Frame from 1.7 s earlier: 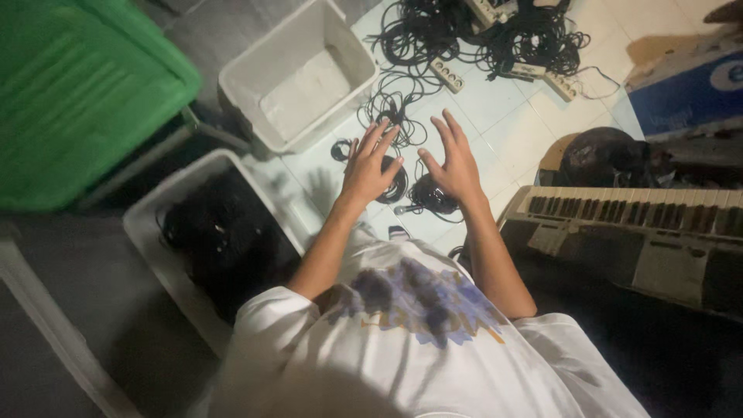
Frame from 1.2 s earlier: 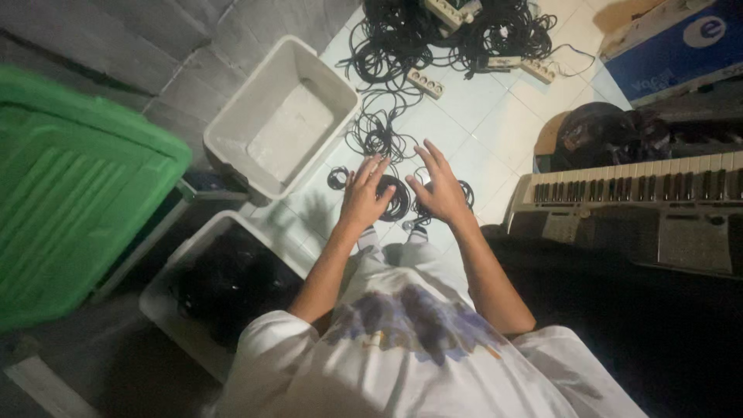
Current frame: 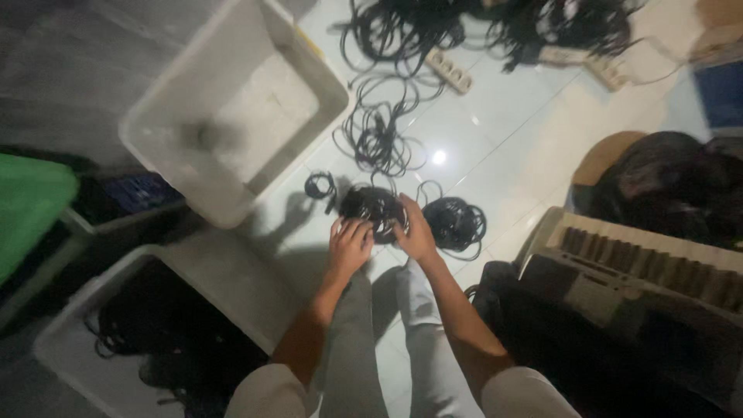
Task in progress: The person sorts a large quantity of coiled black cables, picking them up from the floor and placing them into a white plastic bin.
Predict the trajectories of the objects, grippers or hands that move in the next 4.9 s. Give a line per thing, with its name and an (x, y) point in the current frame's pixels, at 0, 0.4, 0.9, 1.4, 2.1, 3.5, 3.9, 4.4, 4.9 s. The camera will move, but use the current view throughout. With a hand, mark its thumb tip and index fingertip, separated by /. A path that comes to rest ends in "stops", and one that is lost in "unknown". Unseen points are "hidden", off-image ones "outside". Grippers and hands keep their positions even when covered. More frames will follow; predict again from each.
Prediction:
large coiled black cable: (374, 212) (374, 212) (398, 215) (394, 218) (384, 207) (424, 177) (410, 193) (402, 201) (410, 226)
left hand: (370, 232)/(369, 223) (385, 216)/(383, 201) (396, 226)/(375, 209) (399, 224)/(389, 218) (399, 247)/(392, 238) (352, 223)/(348, 221) (348, 223)/(354, 197) (343, 244)/(343, 242) (385, 265)/(350, 219)
right hand: (395, 224)/(401, 195) (402, 206)/(402, 188) (401, 215)/(401, 199) (398, 225)/(405, 211) (402, 250)/(404, 237) (483, 267)/(487, 282) (480, 297)/(471, 306) (485, 295)/(454, 301) (427, 321)/(439, 320)

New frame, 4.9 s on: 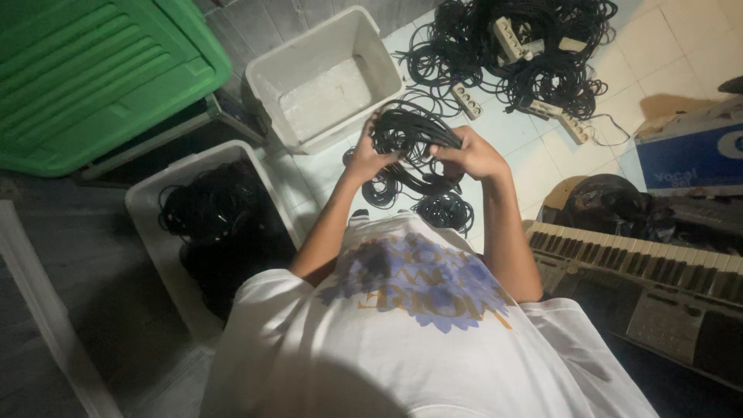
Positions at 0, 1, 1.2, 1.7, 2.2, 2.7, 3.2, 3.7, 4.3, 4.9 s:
large coiled black cable: (416, 146) (426, 133) (428, 132) (417, 137) (400, 142) (406, 136) (415, 130) (413, 134) (422, 174) (419, 163)
left hand: (400, 150)/(381, 112) (384, 155)/(388, 159) (387, 161)/(384, 166) (378, 143)/(387, 149) (373, 142)/(396, 153) (389, 151)/(386, 146) (409, 201)/(400, 192) (404, 183)/(404, 178) (404, 143)/(399, 142) (395, 129)/(388, 128)
right hand: (432, 151)/(439, 157) (458, 128)/(452, 128) (463, 128)/(452, 124) (432, 143)/(432, 138) (408, 185)/(420, 155) (422, 155)/(424, 158) (431, 140)/(437, 151) (440, 135)/(438, 147) (423, 187)/(432, 189) (425, 147)/(425, 156)

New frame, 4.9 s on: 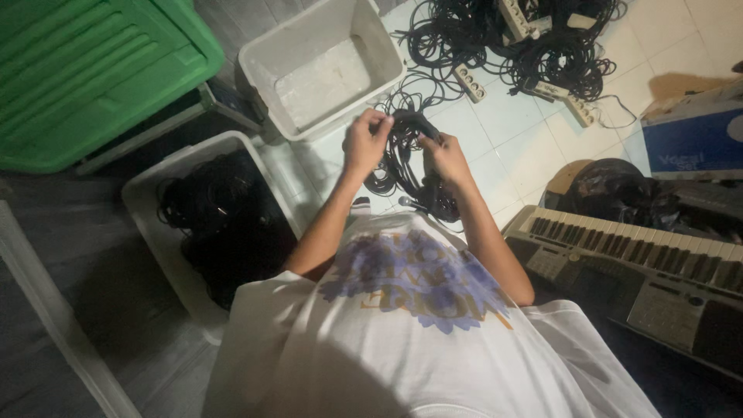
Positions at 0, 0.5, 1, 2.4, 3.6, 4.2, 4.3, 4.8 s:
large coiled black cable: (416, 153) (422, 120) (434, 109) (417, 163) (410, 107) (403, 152) (402, 161) (406, 129)
left hand: (391, 119)/(384, 117) (415, 169)/(414, 173) (407, 180)/(406, 184) (386, 127)/(382, 124) (399, 163)/(402, 156) (387, 126)/(382, 116) (392, 124)/(380, 119) (423, 137)/(415, 135)
right hand: (422, 137)/(421, 147) (432, 112)/(432, 116) (462, 105)/(465, 118) (421, 171)/(428, 180) (467, 113)/(450, 130) (464, 136)/(444, 153) (444, 142)/(444, 164) (441, 106)/(421, 130)

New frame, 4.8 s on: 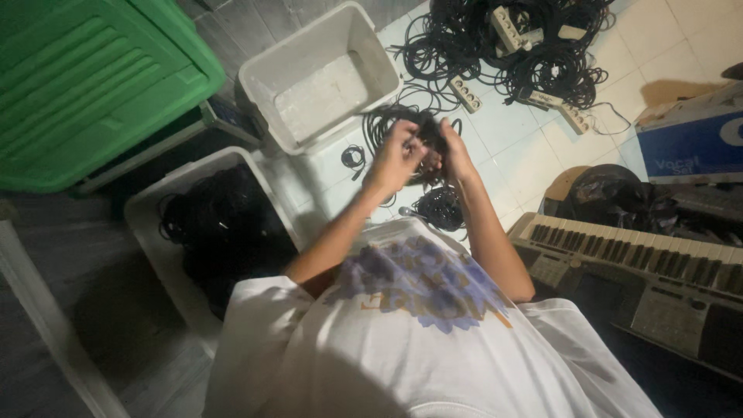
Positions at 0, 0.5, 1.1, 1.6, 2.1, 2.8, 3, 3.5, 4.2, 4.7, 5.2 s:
large coiled black cable: (409, 142) (407, 124) (391, 161) (384, 160) (357, 156) (300, 205) (270, 236) (200, 263) (165, 265) (160, 235) (212, 224)
left hand: (425, 149)/(418, 148) (423, 171)/(425, 148) (349, 153)/(355, 150) (355, 162)/(385, 166) (351, 161)/(356, 158) (308, 220)/(297, 220) (274, 240)/(272, 237) (209, 270)/(210, 266) (171, 265)/(163, 267) (151, 240)/(155, 242) (192, 230)/(192, 238)
right hand: (443, 120)/(423, 142) (420, 129)/(417, 133) (446, 153)/(445, 164) (423, 150)/(433, 162) (388, 147)/(387, 143) (316, 186)/(323, 171) (274, 215)/(279, 202) (211, 243)/(211, 233) (161, 247)/(161, 237) (149, 218)/(153, 208) (194, 210)/(199, 198)

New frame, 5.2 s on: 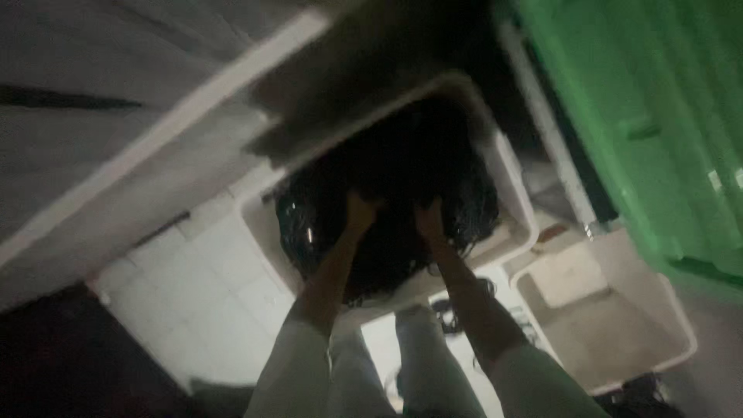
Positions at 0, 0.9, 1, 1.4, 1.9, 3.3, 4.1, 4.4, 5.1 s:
left hand: (381, 188)/(364, 176) (402, 221)/(384, 189) (398, 213)/(380, 189) (385, 234)/(377, 209) (374, 327)/(367, 295) outside outside outside outside
right hand: (413, 198)/(428, 191) (396, 186)/(407, 187) (393, 189)/(408, 179) (402, 227)/(417, 204) (480, 351)/(427, 315) outside outside outside outside

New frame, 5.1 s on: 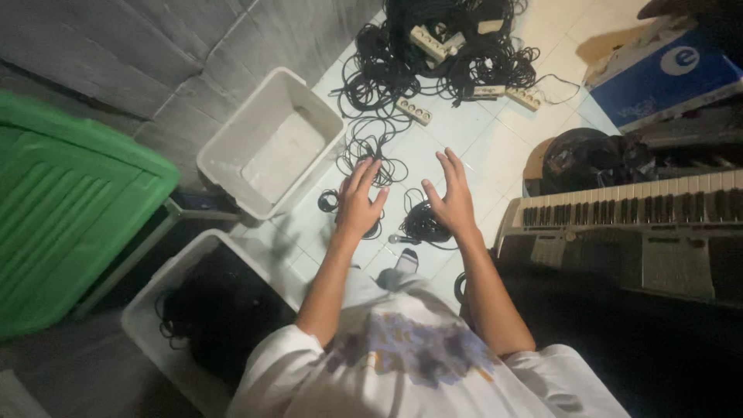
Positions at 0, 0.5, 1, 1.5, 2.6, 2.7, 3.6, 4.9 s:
medium coiled black cable: (366, 222) (366, 222) (366, 222) (366, 222) (403, 200) (403, 200) (424, 148) (428, 107)
left hand: (386, 192)/(378, 164) (417, 153)/(410, 127) (430, 150)/(427, 132) (420, 173)/(415, 161) (414, 213)/(408, 207) (416, 211)/(408, 206) (425, 157)/(423, 166) (417, 113)/(421, 119)
right hand: (425, 186)/(440, 156) (434, 139)/(444, 117) (453, 139)/(459, 126) (434, 165)/(438, 156) (411, 208)/(416, 196) (409, 207)/(414, 199) (442, 144)/(439, 144) (439, 117)/(450, 98)

